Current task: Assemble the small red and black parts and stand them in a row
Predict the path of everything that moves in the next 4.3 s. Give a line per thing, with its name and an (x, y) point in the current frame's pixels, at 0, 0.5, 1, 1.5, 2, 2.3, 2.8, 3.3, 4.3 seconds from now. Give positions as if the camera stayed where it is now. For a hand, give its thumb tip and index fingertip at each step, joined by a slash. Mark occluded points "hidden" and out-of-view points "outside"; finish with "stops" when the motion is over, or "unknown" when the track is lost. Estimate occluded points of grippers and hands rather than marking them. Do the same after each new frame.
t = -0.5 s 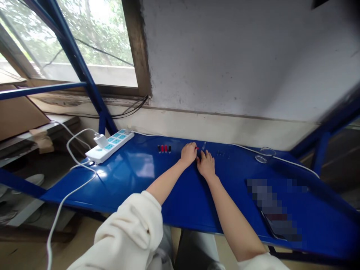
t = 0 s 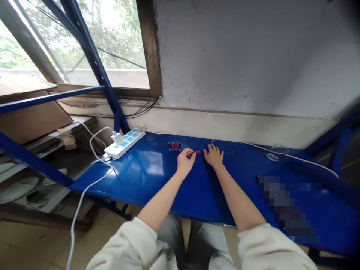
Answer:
small red plastic part: (196, 152) (195, 151) (200, 153) (192, 150) (185, 147) stops
small translucent part: (213, 143) (206, 149) (204, 152) hidden hidden hidden hidden hidden hidden
left hand: (195, 154)/(194, 153) (193, 153)/(192, 152) (197, 154)/(195, 153) (188, 149)/(190, 145) (173, 146)/(173, 144) (177, 147)/(178, 146) (192, 156)/(192, 159) stops
right hand: (205, 150)/(209, 145) (212, 147)/(210, 148) (206, 149)/(205, 151) (191, 154)/(192, 154) (184, 151)/(185, 150) (184, 153)/(186, 150) (203, 154)/(200, 155) (201, 156)/(199, 158) (202, 157)/(199, 158)

